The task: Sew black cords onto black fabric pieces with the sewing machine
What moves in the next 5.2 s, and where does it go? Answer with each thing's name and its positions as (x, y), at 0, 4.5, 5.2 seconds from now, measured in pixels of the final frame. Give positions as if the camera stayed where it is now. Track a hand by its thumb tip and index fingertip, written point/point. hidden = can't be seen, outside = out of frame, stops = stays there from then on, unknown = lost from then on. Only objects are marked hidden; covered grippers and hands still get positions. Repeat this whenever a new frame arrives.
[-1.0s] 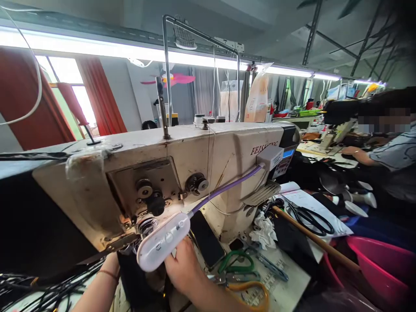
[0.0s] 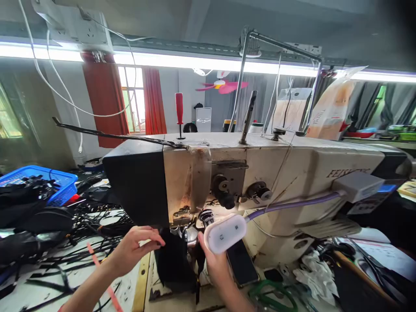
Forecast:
left hand: (160, 245)/(162, 250) (173, 238)/(168, 248) (178, 236)/(176, 238)

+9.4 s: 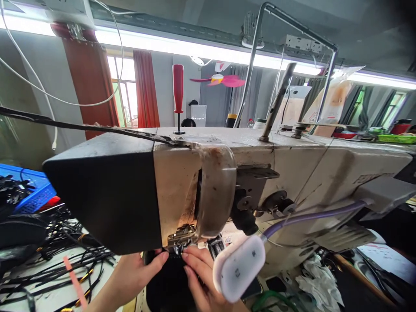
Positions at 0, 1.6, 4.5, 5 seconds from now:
black fabric piece: (170, 286) (172, 272) stops
black cord with gold tips: hidden (193, 265) (184, 279) (183, 277)
left hand: (168, 249)/(164, 257) (171, 259)/(154, 241) (176, 248)/(179, 239) (173, 247)/(174, 239)
right hand: (193, 270)/(183, 254) (196, 282)/(201, 262) unknown

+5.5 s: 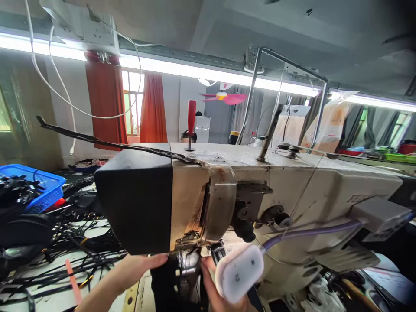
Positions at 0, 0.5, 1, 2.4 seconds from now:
left hand: (171, 251)/(172, 249) (176, 259)/(178, 273) (175, 255)/(177, 266) (172, 252)/(164, 270)
right hand: (202, 273)/(192, 270) (189, 289)/(181, 286) (194, 283)/(182, 273) (201, 290)/(186, 283)

